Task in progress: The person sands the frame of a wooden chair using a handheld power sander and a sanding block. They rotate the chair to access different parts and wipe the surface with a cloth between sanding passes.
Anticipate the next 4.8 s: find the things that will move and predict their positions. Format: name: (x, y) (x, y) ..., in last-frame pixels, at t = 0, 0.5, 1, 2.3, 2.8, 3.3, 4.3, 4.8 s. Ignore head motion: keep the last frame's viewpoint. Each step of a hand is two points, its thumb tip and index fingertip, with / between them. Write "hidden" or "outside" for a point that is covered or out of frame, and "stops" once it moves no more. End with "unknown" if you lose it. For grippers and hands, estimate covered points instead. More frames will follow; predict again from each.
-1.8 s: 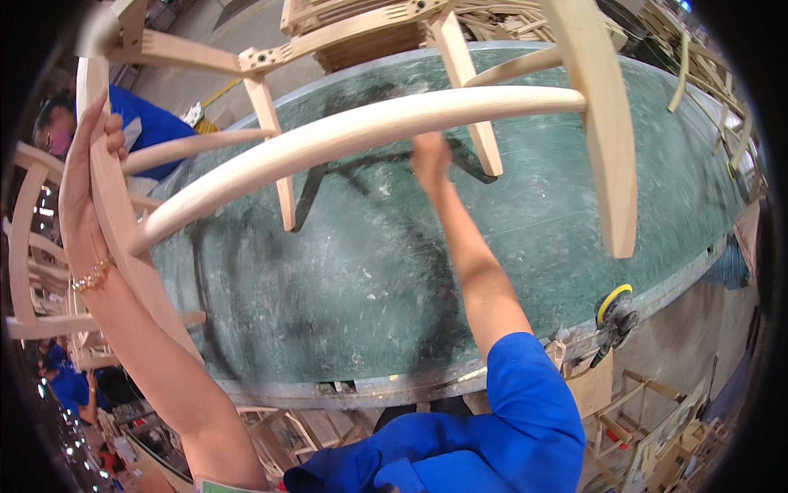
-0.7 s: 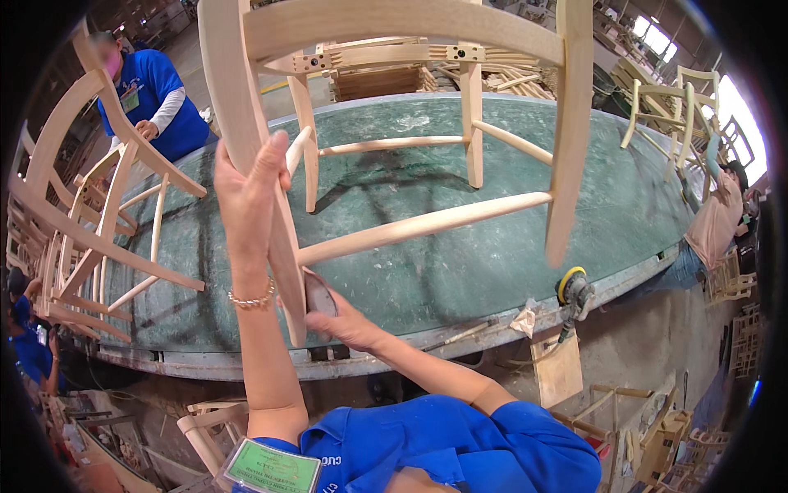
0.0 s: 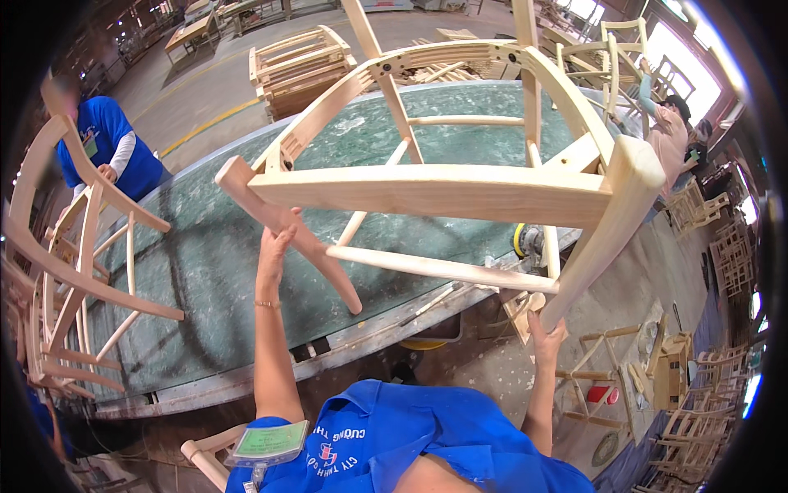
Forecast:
light wooden chair frame: (443, 173) (407, 162) (396, 135) (448, 165) (448, 166) (436, 174) (437, 149) (438, 135)
white-handled scraper knife: (437, 298) (437, 298) (437, 298) (437, 298) (437, 298) (437, 298) (458, 313) (431, 269)
left hand: (293, 223)/(291, 208) (224, 263)/(219, 257) (219, 164)/(222, 169) (327, 165)/(317, 153) (302, 160)/(289, 155) (314, 100)/(301, 104) (329, 78)/(315, 88) (331, 89)/(318, 96)
right hand: (528, 315)/(538, 310) (506, 313)/(510, 317) (509, 263)/(522, 256) (526, 313)/(538, 301) (518, 313)/(533, 299) (553, 311)/(547, 306) (453, 320)/(453, 319) (439, 284)/(442, 270)

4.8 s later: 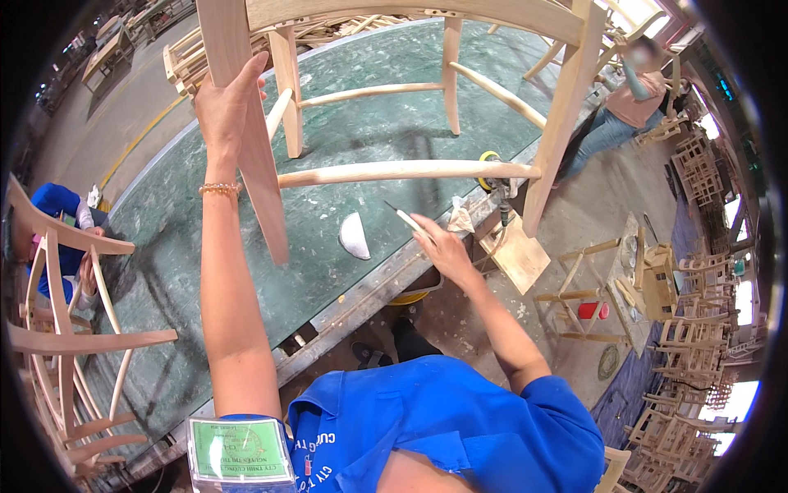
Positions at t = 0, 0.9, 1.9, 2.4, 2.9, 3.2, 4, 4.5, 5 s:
light wooden chair frame: (394, 80) (383, 87) (372, 99) (397, 96) (396, 89) (410, 66) (406, 26) (395, 24) (392, 30)
white-handled scraper knife: (408, 219) (419, 149) (414, 155) (433, 159) (566, 127) (563, 133) (514, 135) (498, 124) (495, 108)
left hand: (267, 53)/(253, 66) (260, 27)/(255, 39) (264, 29)/(258, 39) (264, 24)/(257, 33) (262, 32)/(253, 41) (264, 34)/(248, 48) (355, 23)/(340, 7) (357, 19)/(349, 6) (361, 13)/(355, 10)
right hand: (419, 233)/(418, 217) (492, 177)/(450, 154) (504, 184)/(451, 163) (501, 185)/(459, 162) (555, 151)/(573, 128) (537, 144)/(559, 129) (451, 167)/(457, 149) (448, 128)/(451, 117) (462, 102)/(467, 97)

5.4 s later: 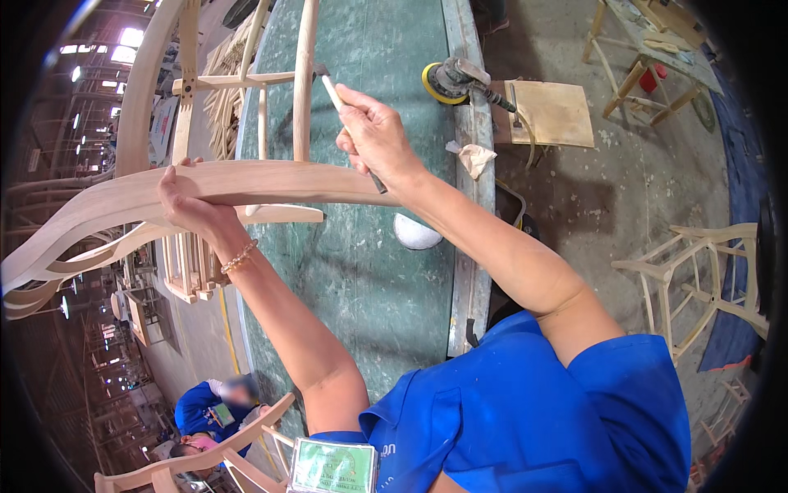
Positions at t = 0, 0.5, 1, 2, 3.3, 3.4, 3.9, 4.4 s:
light wooden chair frame: (209, 136) (206, 140) (208, 142) (202, 135) (190, 143) (188, 147) (188, 152) (185, 160)
white-handled scraper knife: (337, 101) (321, 87) (355, 85) (330, 78) (306, 82) (302, 84) (307, 77) (300, 72)
left hand: (169, 171)/(175, 164) (166, 168)/(174, 160) (184, 162)/(178, 155) (185, 162)/(183, 140) (193, 160)/(207, 149) (193, 163)/(207, 151) stops
right hand: (344, 106)/(338, 87) (321, 92)/(320, 82) (358, 100)/(356, 81) (333, 86)/(329, 71) (302, 88)/(303, 70) (300, 88)/(303, 71) (303, 81)/(308, 66) (302, 75)/(300, 58)

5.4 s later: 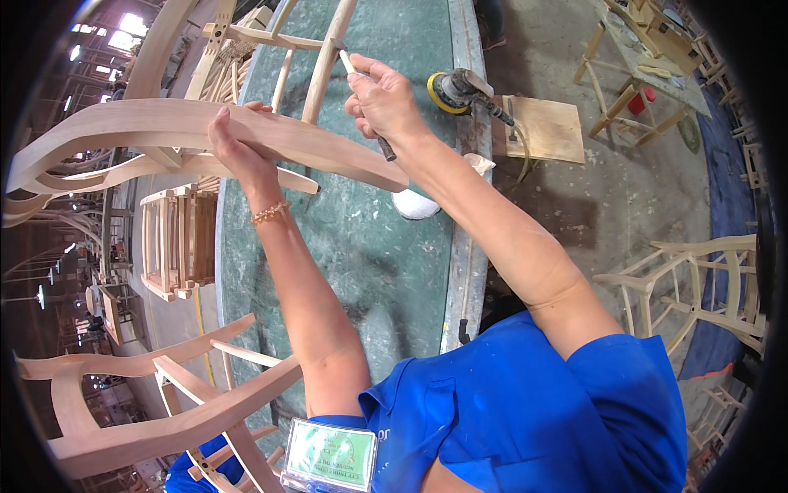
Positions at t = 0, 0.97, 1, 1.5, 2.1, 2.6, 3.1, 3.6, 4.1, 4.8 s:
light wooden chair frame: (222, 105) (226, 93) (226, 92) (253, 43) (185, 52) (181, 17) (80, 75) (293, 15) (354, 30) (152, 142)
half-round sanding pad: (415, 206) (415, 206) (415, 206) (415, 206) (415, 206) (415, 206) (415, 206) (415, 206) (415, 206) (408, 179)
white-handled scraper knife: (350, 67) (353, 62) (351, 62) outside (396, 276) (480, 212) outside (405, 9) (548, 112) hidden
left hand: (224, 109)/(233, 106) (220, 106)/(230, 101) (219, 106)/(229, 101) (251, 67)/(267, 63) (227, 115)/(244, 107) (291, 117)/(269, 130) (368, 123)/(329, 135) (319, 66)/(281, 88) (335, 93)/(303, 106) (407, 176)/(397, 190)
right hand: (350, 74)/(350, 62) (353, 70)/(354, 57) (352, 69)/(352, 56) outside (404, 289)/(404, 277) (491, 227)/(487, 223) outside (422, 22)/(414, 27) (550, 119)/(555, 123) (514, 100)/(510, 101)

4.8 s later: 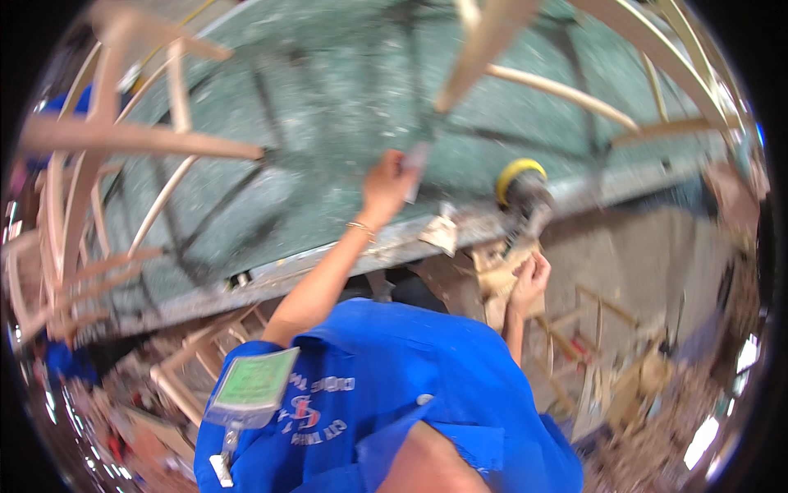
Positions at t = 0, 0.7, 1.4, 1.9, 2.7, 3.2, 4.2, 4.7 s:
light wooden chair frame: (111, 148) (111, 148) (118, 123) (103, 106) (117, 87) (131, 68) (123, 72) (122, 78)
half-round sanding pad: (415, 169) (281, 130) (183, 92) outside (89, 179) (113, 104) (118, 111) (116, 138)
left hand: (417, 168)/(401, 160) (194, 231)/(185, 224) (81, 256)/(79, 257) (39, 248)/(44, 240) unknown
right hand: (533, 256)/(532, 250) (273, 140)/(274, 148) (158, 91)/(184, 62) unknown

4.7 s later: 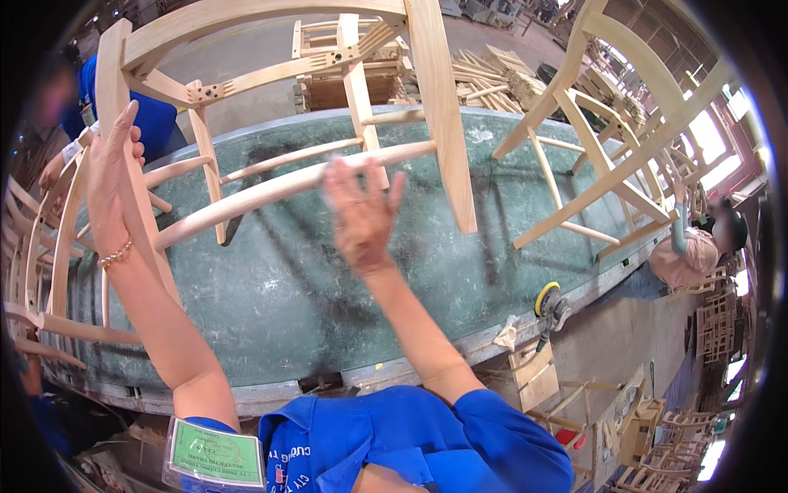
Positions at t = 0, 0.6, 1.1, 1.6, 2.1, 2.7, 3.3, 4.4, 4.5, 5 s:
light wooden chair frame: (277, 111) (280, 109) (280, 109) (292, 107) (286, 104) (278, 95) (328, 152) (345, 147) stops
half-round sanding pad: (332, 179) (338, 159) (363, 153) (414, 141) (425, 137) (400, 220) (403, 305) (417, 306) stops
small beige putty bag: (506, 334) (506, 334) (506, 334) (506, 334) (506, 334) (506, 334) (506, 334) (551, 245) (554, 199) (540, 99)
left hand: (136, 102)/(132, 119) (146, 87)/(141, 107) (147, 88)/(144, 107) (150, 90)/(145, 109) (151, 90)/(145, 108) (142, 110)/(140, 126) (152, 190)/(152, 186) (162, 232)/(150, 228) (162, 232)/(151, 228) (169, 245)/(159, 244)
right hand: (348, 196)/(346, 167) (336, 182)/(334, 154) (363, 173)/(369, 148) (401, 164)/(401, 137) (407, 161)/(413, 134) (414, 223)/(401, 211) (387, 324)/(399, 293) (538, 240)/(539, 228) (533, 194)/(536, 182) (514, 83)/(513, 82)

